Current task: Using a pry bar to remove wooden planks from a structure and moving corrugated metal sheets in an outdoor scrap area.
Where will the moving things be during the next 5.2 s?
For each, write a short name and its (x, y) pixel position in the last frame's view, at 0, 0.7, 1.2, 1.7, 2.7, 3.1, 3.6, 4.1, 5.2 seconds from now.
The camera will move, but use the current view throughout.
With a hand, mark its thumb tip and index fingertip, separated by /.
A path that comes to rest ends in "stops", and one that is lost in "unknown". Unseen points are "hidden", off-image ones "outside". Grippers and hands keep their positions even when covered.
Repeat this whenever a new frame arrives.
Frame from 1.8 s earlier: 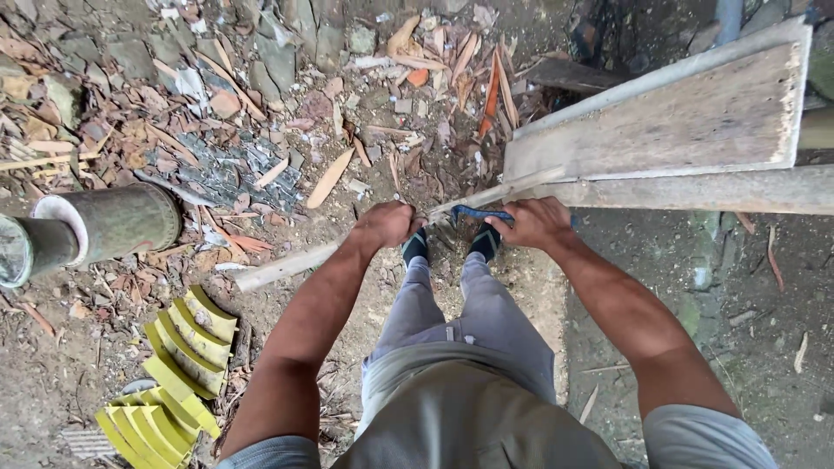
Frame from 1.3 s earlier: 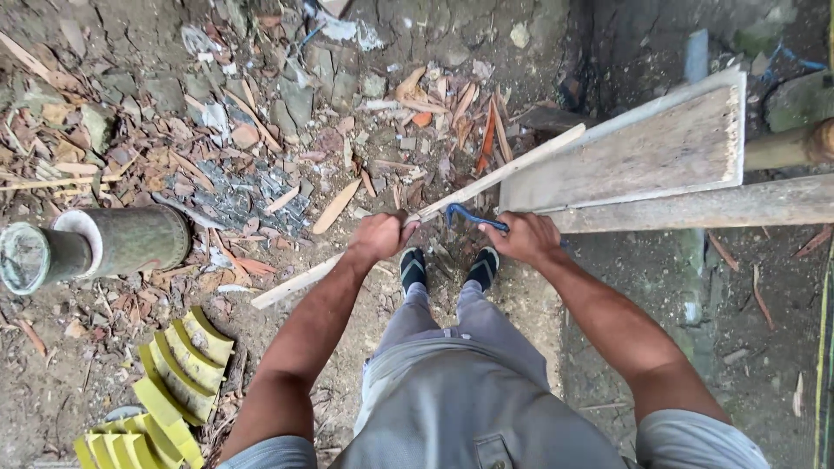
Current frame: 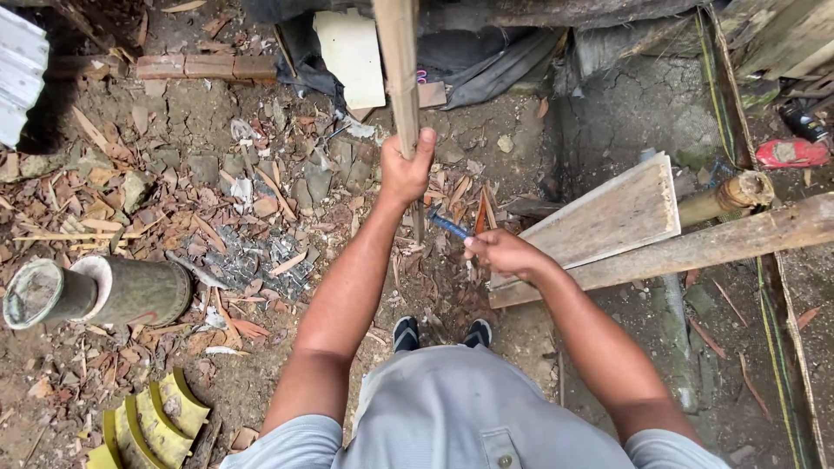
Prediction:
long narrow wooden slat: (408, 130) (390, 132) (387, 138) (380, 132) (323, 115) (338, 145) (328, 135) (308, 115) (326, 106)
blue pry bar: (460, 233) (454, 228) (457, 227) (477, 171) (463, 201) (441, 209) (433, 201) (447, 181) (456, 152)
left hand: (424, 130)/(420, 159) (418, 136)/(410, 166) (419, 142)/(412, 165) (409, 126)/(406, 154) (344, 91)/(361, 118) (300, 116)/(339, 139) (286, 107)/(328, 129) (266, 100)/(312, 119) (344, 77)/(369, 110)
right hand: (469, 240)/(476, 255) (455, 237)/(464, 237) (460, 234)/(468, 238) (475, 198)/(469, 209) (464, 192)/(453, 214) (458, 188)/(446, 212) (448, 175)/(437, 205) (453, 166)/(442, 193) (446, 154)/(455, 146)

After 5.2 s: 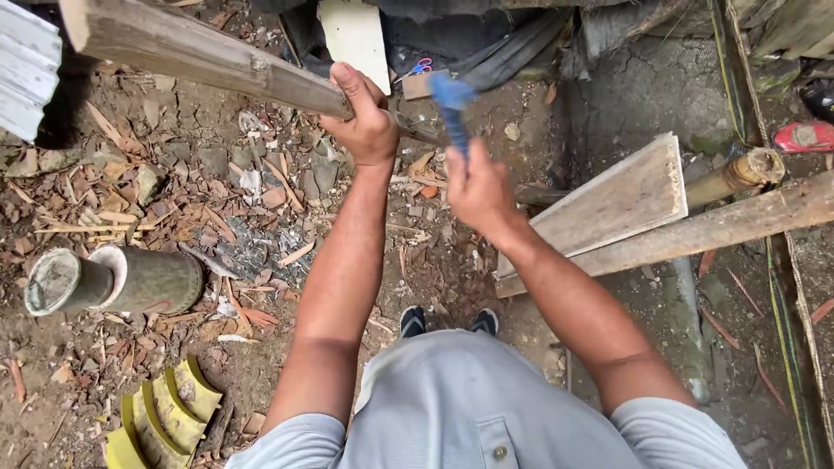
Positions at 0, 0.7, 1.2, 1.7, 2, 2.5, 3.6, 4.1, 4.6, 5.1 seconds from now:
long narrow wooden slat: (326, 99) (308, 103) (321, 116) (313, 106) (308, 108) (326, 105) (304, 101) (301, 109) (327, 122) (330, 120)
blue pry bar: (459, 141) (472, 157) (445, 181) (451, 167) (481, 182) (488, 113) (492, 182) (466, 179) (448, 148) (472, 141)
left hand: (342, 69)/(369, 101) (326, 74)/(347, 106) (303, 84)/(340, 119) (298, 81)/(341, 112) (299, 76)/(345, 109) (331, 70)/(350, 103) (308, 62)/(333, 97) (286, 72)/(327, 107) (337, 84)/(358, 114) (357, 90)/(378, 119)
right hand: (449, 143)/(458, 135) (468, 165)/(460, 180) (451, 159)/(443, 188) (456, 152)/(450, 179) (479, 158)/(477, 171) (457, 132)/(463, 143) (493, 156)/(487, 182) (474, 150)/(465, 181) (443, 146)/(441, 181) (451, 142)/(452, 149)

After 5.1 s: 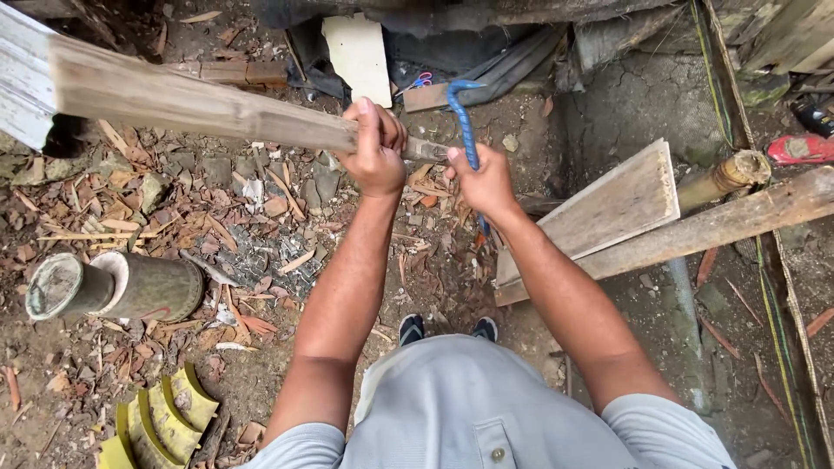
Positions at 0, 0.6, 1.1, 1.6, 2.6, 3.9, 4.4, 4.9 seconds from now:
long narrow wooden slat: (336, 133) (376, 133) (377, 127) (363, 118) (300, 153) (83, 273) (49, 286) (62, 302)
blue pry bar: (472, 154) (481, 153) (479, 162) (477, 164) (426, 164) (333, 201) (268, 231) (250, 201)
left hand: (363, 103)/(382, 131) (416, 111)/(420, 139) (416, 111)/(417, 139) (407, 98)/(404, 132) (338, 145)/(338, 155) (90, 232)/(142, 243) (40, 252)/(98, 258) (53, 261)/(101, 266)
right hand: (451, 154)/(452, 161) (461, 156)/(466, 164) (459, 169)/(462, 176) (452, 162)/(456, 169) (405, 177)/(415, 186) (333, 201)/(336, 212) (261, 217)/(256, 238) (234, 205)/(231, 211)

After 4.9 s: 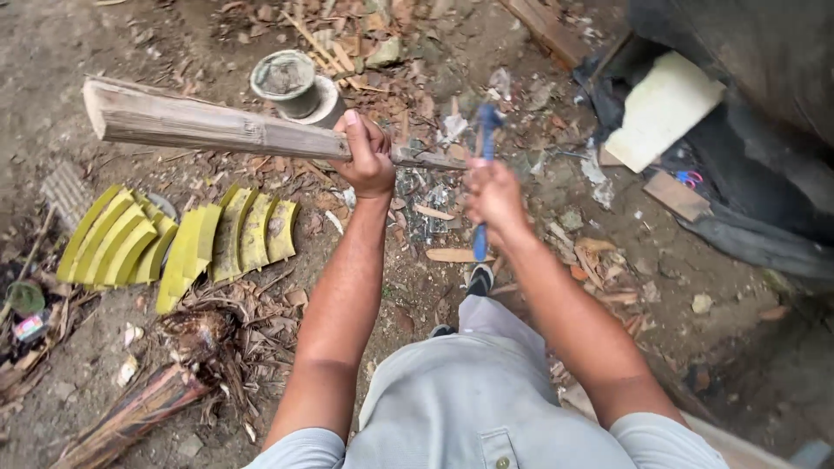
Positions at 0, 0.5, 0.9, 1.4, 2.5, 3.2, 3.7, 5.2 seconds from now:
long narrow wooden slat: (326, 145) (298, 149) (293, 162) (258, 142) (265, 148) (246, 145) (242, 139) (293, 146)
blue pry bar: (485, 176) (445, 189) (429, 199) (414, 171) (431, 169) (427, 156) (431, 151) (413, 136)
left hand: (350, 112)/(367, 140) (315, 116)/(337, 139) (315, 128)/(331, 149) (286, 109)/(299, 134) (295, 108)/(306, 131) (259, 106)/(276, 130) (255, 103)/(270, 125) (336, 117)/(334, 137)
right hand: (472, 169)/(463, 169) (427, 183)/(419, 186) (414, 188)/(408, 192) (406, 177)/(399, 177) (430, 170)/(425, 153) (415, 140)/(404, 151) (410, 140)/(411, 147) (391, 141)/(403, 148)

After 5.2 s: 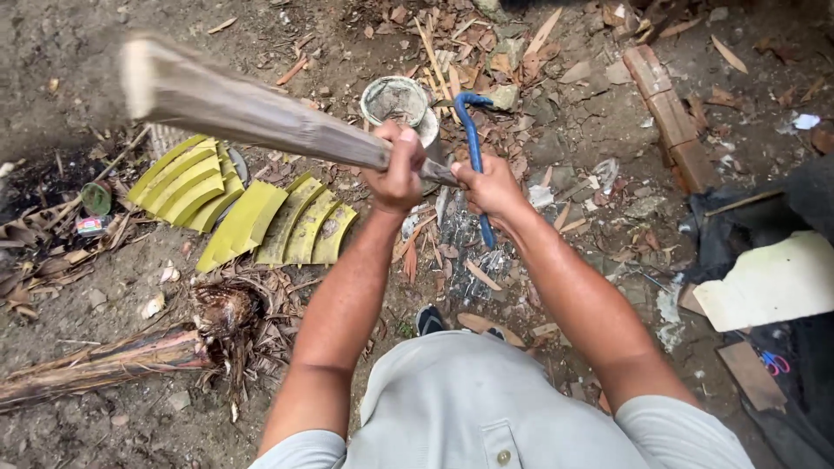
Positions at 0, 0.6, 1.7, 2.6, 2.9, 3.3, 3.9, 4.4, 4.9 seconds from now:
long narrow wooden slat: (358, 147) (374, 147) (376, 123) (399, 150) (373, 134) (352, 121) (298, 136) (373, 139) (397, 160)
blue pry bar: (476, 163) (471, 167) (485, 162) (477, 180) (483, 186) (453, 190) (508, 218) (467, 225) (498, 225)
left hand: (404, 131)/(398, 149) (413, 137)/(404, 156) (419, 125)/(406, 146) (437, 149)/(426, 167) (404, 131)/(397, 151) (378, 112)/(378, 136) (325, 109)/(329, 128) (384, 114)/(392, 134) (374, 125)/(379, 142)
right hand: (453, 163)/(462, 172) (454, 174)/(464, 182) (463, 176)/(467, 183) (460, 189)/(470, 196) (472, 187)/(476, 199) (467, 204)/(467, 195) (510, 205)/(497, 209) (467, 217)/(454, 221) (497, 217)/(484, 219)

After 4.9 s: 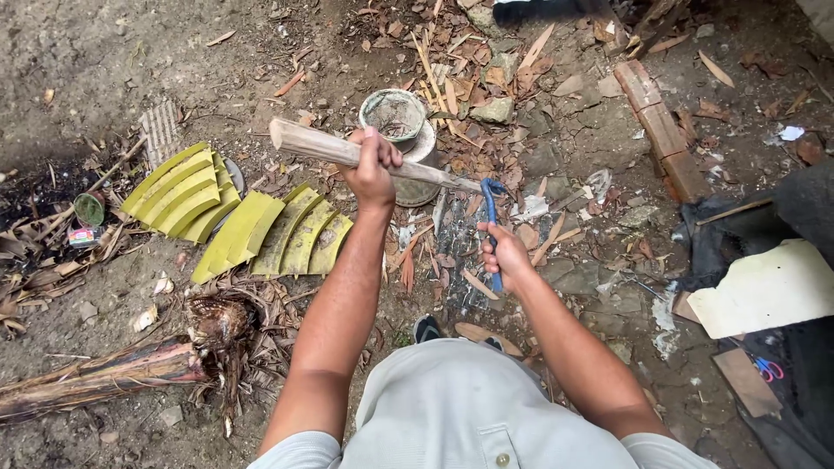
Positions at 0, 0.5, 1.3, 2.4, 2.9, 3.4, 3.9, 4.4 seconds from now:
long narrow wooden slat: (397, 167) (396, 175) (379, 153) (384, 161) (363, 147) (365, 143) (386, 150) (429, 176)
blue pry bar: (494, 232) (484, 218) (535, 210) (483, 173) (515, 182) (495, 184) (518, 180) (583, 150)
left hand: (375, 131)/(380, 148) (329, 140)/(346, 167) (314, 127)/(323, 151) (359, 129)/(356, 151) (352, 131)/(347, 147) (348, 120)/(344, 138) (305, 139)/(308, 155) (348, 219)/(363, 176)
right hand: (493, 224)/(480, 226) (485, 217)/(468, 222) (526, 202)/(518, 200) (482, 196)/(483, 175) (509, 209)/(514, 197) (492, 208)/(495, 197) (513, 161)/(505, 181) (566, 123)/(565, 133)

